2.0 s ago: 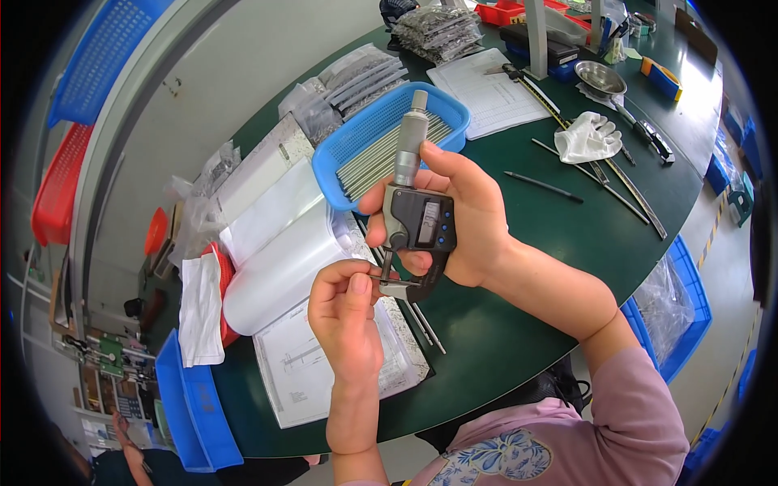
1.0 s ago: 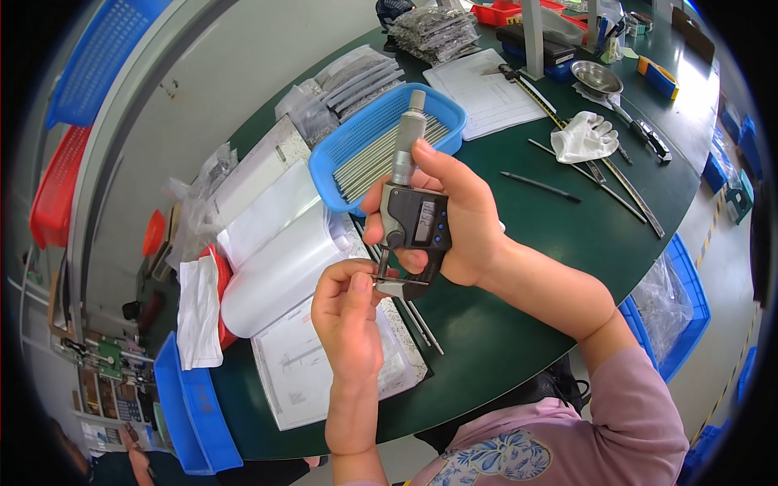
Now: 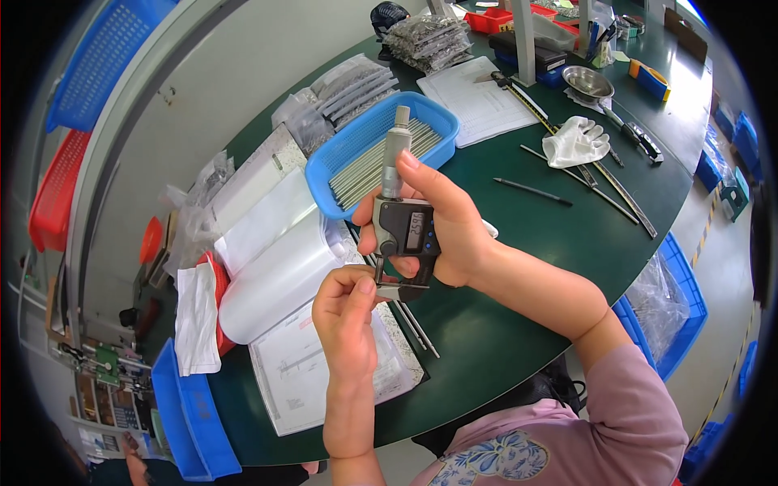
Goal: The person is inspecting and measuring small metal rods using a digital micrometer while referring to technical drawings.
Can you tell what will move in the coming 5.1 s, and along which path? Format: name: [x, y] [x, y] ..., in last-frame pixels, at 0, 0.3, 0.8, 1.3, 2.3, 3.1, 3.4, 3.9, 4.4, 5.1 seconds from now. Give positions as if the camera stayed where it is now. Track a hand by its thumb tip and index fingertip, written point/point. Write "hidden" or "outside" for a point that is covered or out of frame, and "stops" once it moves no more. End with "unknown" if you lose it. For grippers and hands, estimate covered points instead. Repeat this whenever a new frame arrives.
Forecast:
digital micrometer: [400, 224] [396, 228] [509, 220] [506, 214] [392, 234] [412, 221] [413, 215] [413, 218] [415, 217] [511, 206]
small metal pin gauge: [391, 284] [390, 283] [337, 269] [407, 266] [377, 309] [374, 295] [372, 285] [377, 289] [379, 283] [318, 250]
left hand: [365, 280]/[371, 278] [361, 274]/[372, 270] [305, 261]/[321, 257] [391, 258]/[402, 260] [371, 286]/[381, 275] [363, 304]/[369, 276] [380, 288]/[376, 279] [387, 290]/[384, 282] [387, 286]/[385, 275] [329, 262]/[338, 255]
right hand: [406, 146]/[365, 217] [409, 143]/[357, 210] [487, 199]/[500, 209] [489, 186]/[493, 199] [395, 156]/[360, 228] [390, 160]/[375, 220] [403, 146]/[370, 208] [402, 144]/[368, 211] [400, 143]/[376, 210] [493, 192]/[505, 193]

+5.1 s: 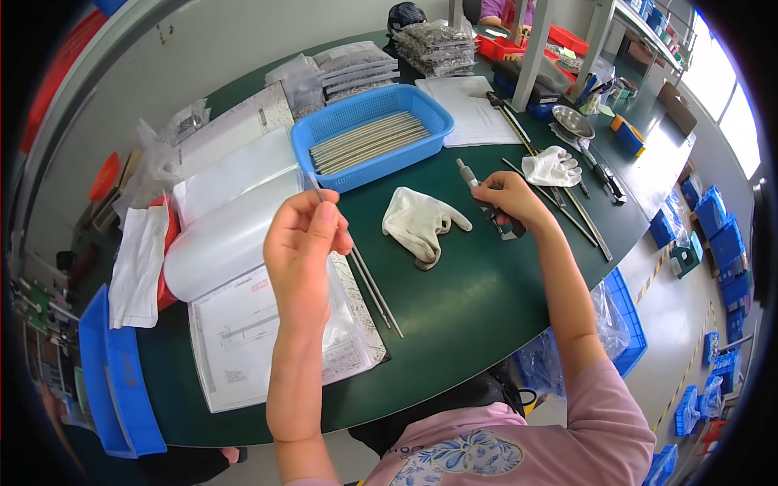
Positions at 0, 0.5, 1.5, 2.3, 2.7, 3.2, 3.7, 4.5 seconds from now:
small metal pin gauge: [319, 191] [398, 241] hidden hidden hidden hidden hidden [349, 251]
white work glove: [418, 222] [418, 222] [418, 222] [422, 208] [408, 203] [372, 191] [384, 201] [361, 203]
left hand: [329, 205]/[336, 203] [393, 250]/[386, 249] [373, 245]/[372, 243] [401, 218]/[389, 211] [391, 206]/[381, 199] [365, 197]/[365, 199] [362, 210]/[350, 194] [383, 200]/[378, 165]
right hand: [473, 191]/[482, 196] [447, 207]/[446, 202] [585, 125]/[588, 126] [472, 144]/[453, 135] [411, 174]/[426, 179] [392, 190]/[391, 191] [399, 187]/[408, 191] [364, 283]/[369, 276]

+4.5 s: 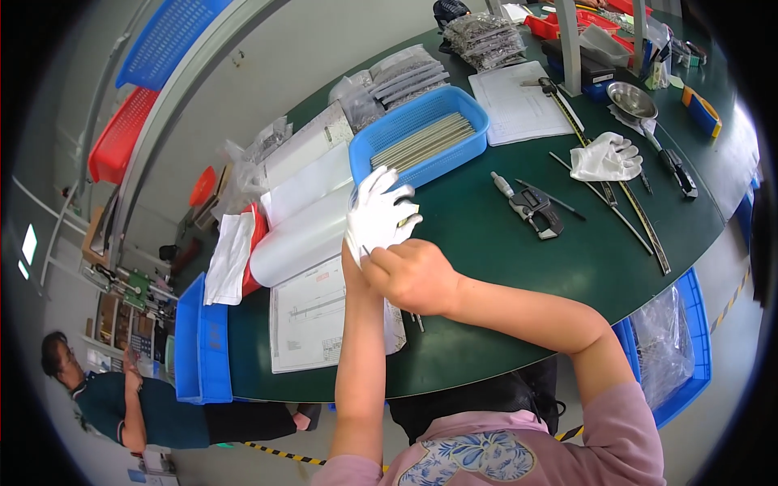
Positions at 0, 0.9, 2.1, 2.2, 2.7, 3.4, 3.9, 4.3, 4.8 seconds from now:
white work glove: [379, 214] [356, 243] [526, 185] [531, 190] [512, 229] [501, 238] stops
bundle of metal rods: [200, 365] [200, 365] [200, 365] [200, 365] [213, 359] [217, 359] [176, 315] [250, 316] [313, 268]
printed paper card: hidden hidden [207, 312] [207, 312] [207, 312] [207, 312] [207, 312] [207, 312] [229, 302]
left hand: [393, 212]/[394, 180] [354, 227]/[357, 206] [206, 338]/[209, 334] [196, 345]/[198, 345] [216, 372]/[216, 372] [217, 369]/[220, 367] [179, 335]/[180, 334] [224, 329]/[216, 316] [230, 314]/[222, 315]
right hand: [382, 280]/[383, 275] [387, 274]/[387, 272] [513, 181]/[522, 164] [515, 190]/[524, 172] [524, 217]/[513, 197] [518, 237]/[510, 221] [262, 272]/[237, 255] [263, 308]/[259, 304] [296, 263]/[315, 286]

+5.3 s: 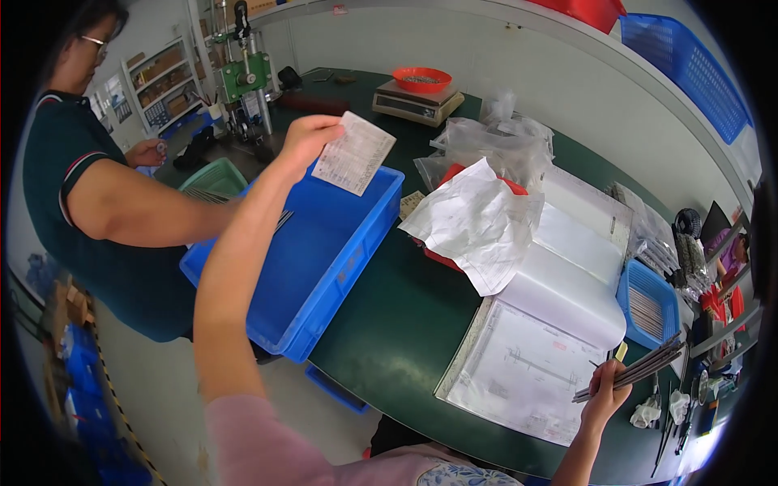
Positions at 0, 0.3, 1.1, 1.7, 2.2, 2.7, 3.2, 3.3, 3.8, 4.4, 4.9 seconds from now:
bundle of metal rods: [630, 373] [618, 383] [599, 385] [587, 384] [591, 381] [591, 381] [597, 380] [599, 373] [659, 368] [692, 388] [668, 381]
printed paper card: [354, 153] [385, 196] [414, 233] [389, 227] [385, 232] [377, 228] [350, 216] stops
left hand: [343, 132]/[346, 129] [403, 157]/[412, 152] [445, 195]/[447, 190] [419, 190]/[421, 187] [419, 196]/[421, 192] [406, 188]/[406, 185] [354, 157]/[353, 158] [394, 159]/[384, 168] [620, 355]/[621, 337] [624, 361]/[620, 361] [619, 367]/[616, 368]
right hand: [612, 359]/[601, 376] [601, 363]/[589, 378] [575, 363]/[565, 376] [559, 368]/[555, 381] [567, 366]/[565, 377] [569, 365]/[563, 381] [550, 370]/[546, 379] [543, 367]/[538, 374] [538, 360]/[543, 349] [667, 362]/[662, 355] [655, 351]/[651, 351]

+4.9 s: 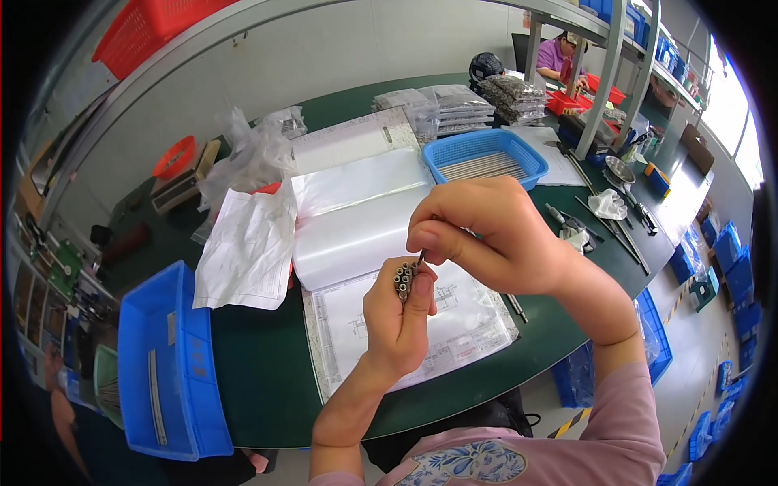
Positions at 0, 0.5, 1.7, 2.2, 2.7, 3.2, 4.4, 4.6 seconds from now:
small metal pin gauge: [422, 255] [417, 248] [398, 234] [394, 227] [405, 193] [405, 221] [395, 230] [385, 207]
bundle of metal rods: [406, 283] [403, 277] [390, 274] [389, 274] [403, 276] [402, 274] [391, 275] [397, 274]
left hand: [419, 276]/[428, 273] [420, 270]/[428, 270] [405, 262]/[418, 255] [402, 259]/[411, 251] [423, 267]/[433, 256] [423, 266]/[432, 253] [412, 258]/[424, 268] [416, 259]/[426, 267]
right hand: [418, 237]/[421, 237] [413, 234]/[417, 232] [406, 226]/[400, 217] [394, 211]/[393, 203] [419, 168]/[420, 158] [407, 217]/[406, 211] [394, 219]/[391, 212] [414, 190]/[410, 187]

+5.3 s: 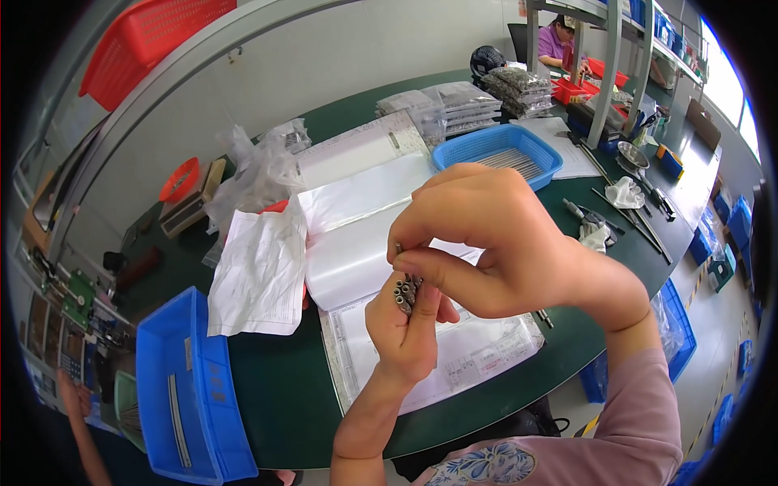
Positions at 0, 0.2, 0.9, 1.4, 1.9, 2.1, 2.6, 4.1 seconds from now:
small metal pin gauge: [402, 261] [397, 255] [399, 269] [405, 271] hidden hidden hidden [378, 266]
bundle of metal rods: [407, 295] [405, 293] [403, 313] [402, 305] [450, 296] [436, 286] [403, 302] [379, 331]
crumpled white paper sheet: [258, 270] [258, 270] [258, 270] [258, 270] [258, 270] [269, 261] [379, 191] [379, 191]
left hand: [430, 281]/[443, 284] [427, 276]/[441, 281] [426, 296]/[434, 293] [428, 294]/[437, 276] [460, 284]/[465, 264] [445, 275]/[454, 265] [420, 297]/[432, 277] [391, 307]/[398, 287]
right hand: [414, 256]/[409, 248] [408, 254]/[402, 248] [410, 269]/[402, 266] [422, 253]/[416, 250] [334, 285]/[309, 269] [335, 238]/[313, 237] [459, 232]/[441, 209] [372, 263]/[364, 249]

